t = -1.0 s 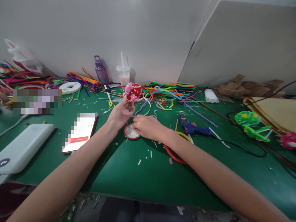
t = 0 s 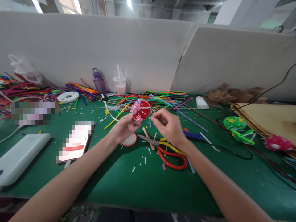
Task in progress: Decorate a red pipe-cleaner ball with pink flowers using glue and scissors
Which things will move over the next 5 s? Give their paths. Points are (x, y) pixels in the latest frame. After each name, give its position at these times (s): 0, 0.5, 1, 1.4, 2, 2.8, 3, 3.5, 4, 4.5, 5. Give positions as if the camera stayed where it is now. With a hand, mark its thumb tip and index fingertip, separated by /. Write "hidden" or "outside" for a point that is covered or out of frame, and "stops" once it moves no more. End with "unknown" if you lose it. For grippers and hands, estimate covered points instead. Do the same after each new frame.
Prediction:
red pipe-cleaner ball with pink flowers and white beads: (141, 110) (142, 111) (143, 111) (141, 111) (142, 112) (143, 112) (143, 112) (143, 112) (143, 112) (139, 110) (144, 117)
left hand: (134, 115)/(135, 113) (135, 115)/(137, 114) (136, 116)/(138, 116) (135, 115)/(137, 114) (135, 115)/(138, 114) (136, 116)/(138, 115) (136, 116)/(139, 115) (136, 116)/(139, 115) (137, 116)/(139, 117) (135, 115)/(132, 117) (138, 119)/(135, 122)
right hand: (152, 118)/(153, 120) (153, 119)/(151, 121) (153, 119)/(152, 122) (155, 115)/(156, 114) (150, 119)/(152, 117) (149, 119)/(151, 120) (149, 119)/(151, 120) (150, 119)/(151, 121) (150, 119)/(151, 122) (158, 113)/(159, 118) (154, 116)/(152, 118)

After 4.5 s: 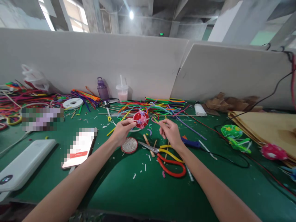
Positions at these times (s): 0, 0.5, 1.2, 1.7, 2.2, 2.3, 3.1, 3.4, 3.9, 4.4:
red pipe-cleaner ball with pink flowers and white beads: (141, 119) (145, 126) (149, 125) (152, 122) (152, 125) (152, 126) (154, 124) (151, 129) (148, 126) (145, 125)
left hand: (137, 124)/(135, 126) (140, 128)/(138, 130) (143, 128)/(143, 126) (143, 126)/(143, 123) (146, 128)/(147, 128) (146, 129)/(147, 131) (145, 129)/(147, 128) (147, 132)/(147, 135) (145, 129)/(143, 128) (143, 130)/(139, 128)
right hand: (158, 122)/(160, 127) (155, 125)/(154, 126) (156, 124)/(159, 129) (160, 124)/(160, 127) (159, 125)/(162, 128) (160, 124)/(162, 129) (158, 123)/(166, 131) (156, 126)/(161, 132) (158, 123)/(156, 125) (156, 125)/(153, 127)

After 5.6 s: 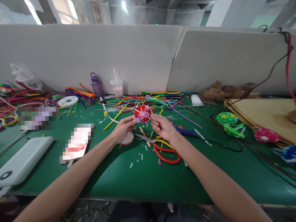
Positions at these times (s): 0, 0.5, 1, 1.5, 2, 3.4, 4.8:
red pipe-cleaner ball with pink flowers and white beads: (143, 113) (144, 113) (143, 113) (143, 114) (143, 114) (142, 123) (141, 122)
right hand: (150, 116)/(155, 119) (150, 115)/(156, 119) (150, 116)/(155, 119) (150, 116)/(155, 119) (150, 116)/(155, 119) (148, 120)/(150, 123) (148, 119)/(149, 122)

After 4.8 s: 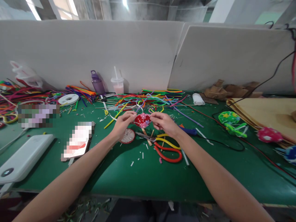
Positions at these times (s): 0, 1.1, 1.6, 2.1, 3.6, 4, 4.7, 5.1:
right hand: (149, 118)/(150, 120) (151, 115)/(148, 118) (150, 116)/(149, 118) (150, 116)/(148, 118) (151, 114)/(152, 117) (159, 109)/(159, 109) (173, 112)/(174, 115) (180, 111)/(182, 119)

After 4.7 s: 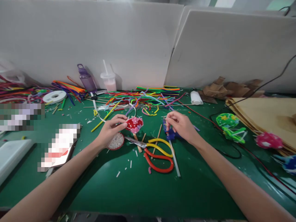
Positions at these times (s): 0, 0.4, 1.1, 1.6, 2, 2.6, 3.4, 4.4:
red pipe-cleaner ball with pink flowers and white beads: (135, 125) (130, 121) (139, 122) (146, 133) (149, 130) (149, 132) (148, 136) (143, 132)
left hand: (127, 124)/(128, 125) (122, 121)/(124, 122) (131, 118)/(129, 119) (138, 127)/(139, 128) (139, 128)/(139, 129) (139, 130)/(139, 136) (137, 130)/(142, 127) (141, 136)/(145, 135)
right hand: (165, 118)/(167, 120) (173, 115)/(175, 124) (163, 126)/(160, 123) (154, 133)/(156, 136) (157, 131)/(160, 133) (157, 132)/(158, 135) (160, 143)/(152, 144) (154, 136)/(156, 136)

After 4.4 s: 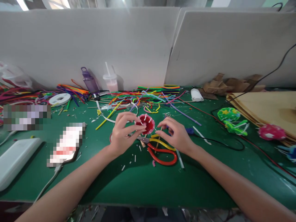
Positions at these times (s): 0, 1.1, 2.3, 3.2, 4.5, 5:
red pipe-cleaner ball with pink flowers and white beads: (146, 125) (154, 125) (154, 123) (153, 134) (154, 129) (151, 126)
left hand: (144, 129)/(148, 128) (150, 139)/(154, 129) (154, 138)/(154, 142) (145, 134)/(147, 136) (147, 129)/(144, 135) (144, 125)/(139, 132)
right hand: (157, 130)/(158, 129) (164, 127)/(167, 134) (166, 128)/(166, 134) (161, 131)/(160, 131) (163, 122)/(165, 128) (162, 123)/(161, 128)

